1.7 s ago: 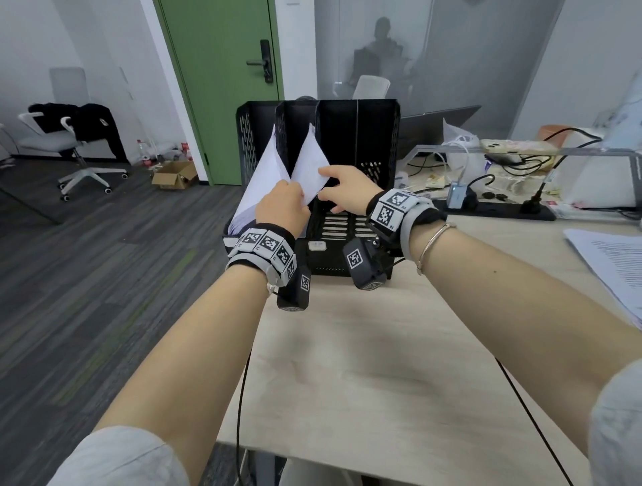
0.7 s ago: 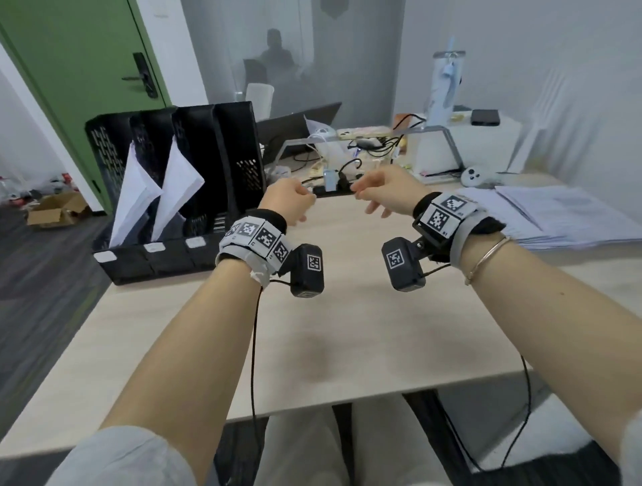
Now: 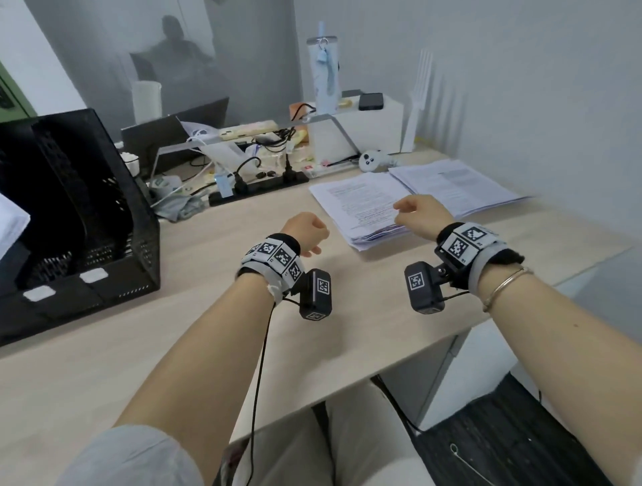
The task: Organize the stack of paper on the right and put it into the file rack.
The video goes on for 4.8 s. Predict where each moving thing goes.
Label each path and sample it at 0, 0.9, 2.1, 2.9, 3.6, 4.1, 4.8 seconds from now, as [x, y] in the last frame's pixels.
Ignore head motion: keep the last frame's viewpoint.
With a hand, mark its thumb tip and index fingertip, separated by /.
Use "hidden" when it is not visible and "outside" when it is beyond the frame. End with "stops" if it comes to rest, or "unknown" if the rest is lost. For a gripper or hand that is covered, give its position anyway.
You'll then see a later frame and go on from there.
thick paper stack with single-column text: [361, 207] [384, 201] [266, 258] [194, 293] [179, 309] [173, 251] [156, 208]
left hand: [328, 230]/[326, 232] [368, 241]/[371, 230] [247, 285]/[253, 284] [178, 323]/[194, 314] [164, 340]/[167, 328] [173, 277]/[160, 269] [144, 251]/[142, 231]
right hand: [399, 219]/[396, 208] [447, 230]/[448, 212] [366, 275]/[356, 260] [302, 274]/[307, 277] [273, 298]/[280, 290] [286, 269]/[282, 250] [248, 221]/[253, 216]

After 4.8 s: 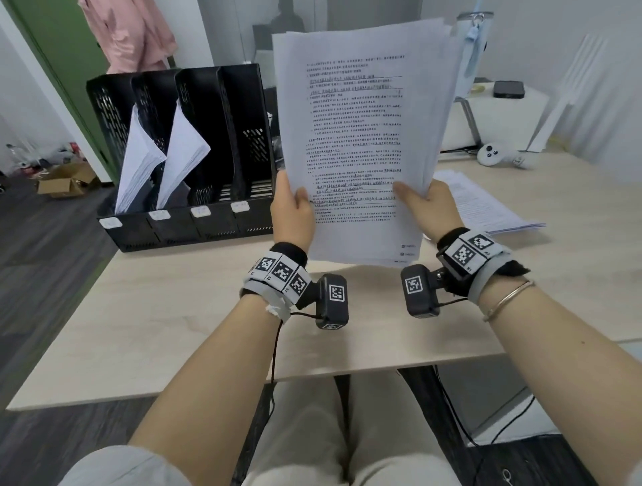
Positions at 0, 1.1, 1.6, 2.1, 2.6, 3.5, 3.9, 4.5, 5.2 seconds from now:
thick paper stack with single-column text: [359, 145] [364, 149] [366, 166] [365, 166] [368, 164] [366, 164] [377, 162] [364, 152] [335, 162]
left hand: [297, 191]/[298, 174] [309, 157]/[306, 145] [318, 184]/[315, 178] [323, 200]/[311, 182] [310, 123]/[309, 126] [314, 154]/[317, 151] [321, 184]/[322, 181] [312, 161]/[304, 155] [320, 96]/[331, 87]
right hand: [394, 182]/[394, 180] [402, 143]/[394, 130] [386, 203]/[384, 191] [394, 200]/[394, 185] [402, 128]/[399, 121] [398, 172]/[392, 171] [394, 217]/[392, 205] [398, 169]/[399, 151] [419, 181]/[422, 170]

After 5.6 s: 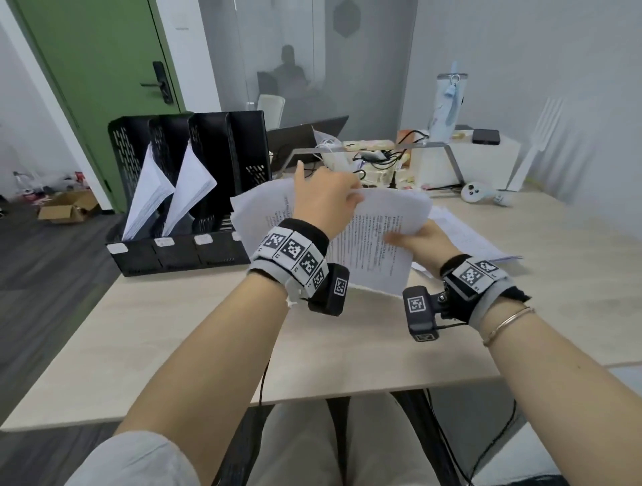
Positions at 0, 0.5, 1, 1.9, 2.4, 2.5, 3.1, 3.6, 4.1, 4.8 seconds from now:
thick paper stack with single-column text: [336, 235] [330, 242] [341, 243] [375, 188] [356, 182] [351, 169] [347, 206] [356, 200] [349, 207] [348, 202]
left hand: [359, 186]/[357, 194] [361, 200]/[357, 181] [338, 198]/[317, 181] [320, 164]/[320, 168] [304, 191]/[301, 183] [309, 193]/[301, 178] [312, 203]/[310, 202] [314, 209]/[311, 206] [317, 224]/[305, 215] [318, 232]/[308, 216]
right hand: [383, 239]/[384, 227] [383, 233]/[384, 226] [404, 236]/[404, 226] [408, 221]/[411, 228] [398, 204]/[389, 192] [387, 206]/[382, 188] [370, 220]/[368, 212] [381, 212]/[375, 209] [369, 239]/[366, 229] [406, 226]/[401, 224]

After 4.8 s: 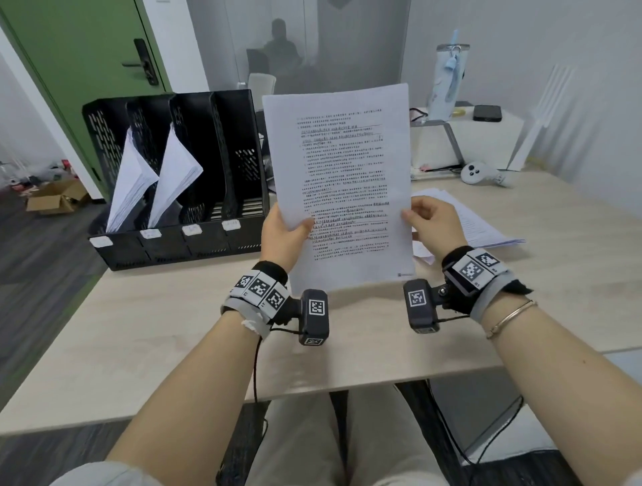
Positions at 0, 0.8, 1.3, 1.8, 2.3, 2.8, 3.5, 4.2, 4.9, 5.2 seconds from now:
thick paper stack with single-column text: [343, 187] [315, 189] [286, 168] [262, 162] [203, 134] [180, 96] [208, 129] [214, 141] [214, 151] [216, 167]
left hand: [312, 219]/[301, 203] [285, 200]/[292, 211] [265, 181]/[271, 186] [231, 165]/[238, 177] [188, 140]/[201, 164] [169, 114]/[179, 144] [192, 150]/[191, 164] [207, 181]/[198, 186] [224, 180]/[216, 171] [261, 182]/[266, 195]
right hand: [404, 211]/[400, 210] [375, 221]/[384, 194] [333, 227]/[335, 198] [307, 218]/[317, 189] [231, 222]/[237, 189] [204, 197]/[203, 172] [227, 218]/[215, 194] [227, 152]/[221, 127] [254, 188]/[243, 164] [297, 207]/[290, 203]

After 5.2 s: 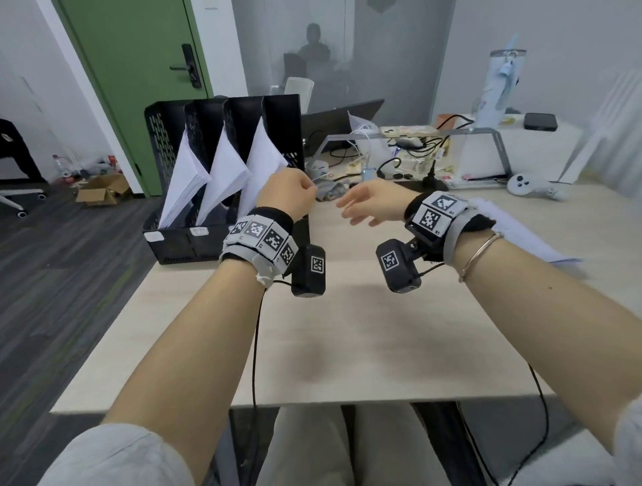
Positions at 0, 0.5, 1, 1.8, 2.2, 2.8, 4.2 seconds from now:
paper stack with two-column text: [517, 233] [517, 233] [486, 237] [424, 236] [411, 245] [419, 224] [430, 185]
left hand: [312, 187]/[315, 200] [394, 215]/[396, 220] [437, 235]/[436, 237] [398, 260]/[381, 253] [377, 279]/[369, 261] [373, 257]/[362, 252] [376, 170]/[374, 165]
right hand: [347, 213]/[339, 208] [461, 233]/[454, 223] [539, 271]/[540, 252] [454, 285]/[456, 270] [454, 271]/[465, 272] [473, 258]/[464, 254] [466, 177]/[454, 169]

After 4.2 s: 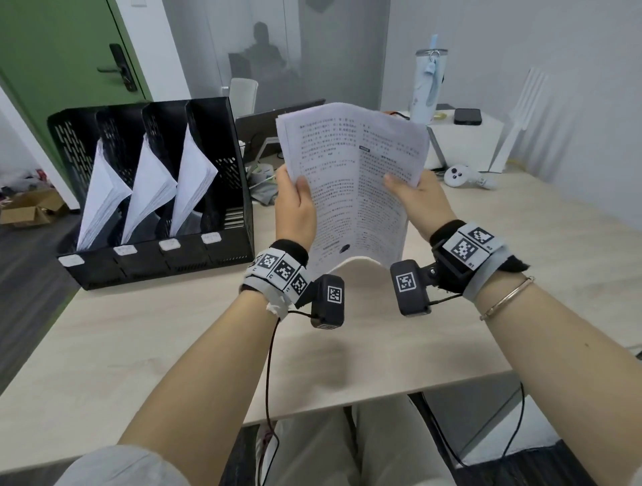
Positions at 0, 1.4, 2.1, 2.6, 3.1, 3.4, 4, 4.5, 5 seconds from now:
paper stack with two-column text: [351, 185] [352, 197] [361, 194] [360, 198] [360, 197] [360, 194] [358, 195] [347, 197] [294, 182]
left hand: [300, 173]/[299, 168] [287, 146]/[287, 151] [314, 175]/[303, 172] [311, 184]/[306, 188] [323, 196]/[316, 190] [321, 201]/[314, 201] [323, 214]/[320, 207] [311, 211]/[318, 219] [263, 192]/[271, 212]
right hand: [387, 175]/[376, 168] [382, 161]/[381, 150] [393, 192]/[386, 190] [388, 215]/[382, 206] [382, 219]/[378, 219] [383, 229]/[377, 227] [404, 213]/[399, 210] [381, 210]/[390, 180] [332, 234]/[330, 205]

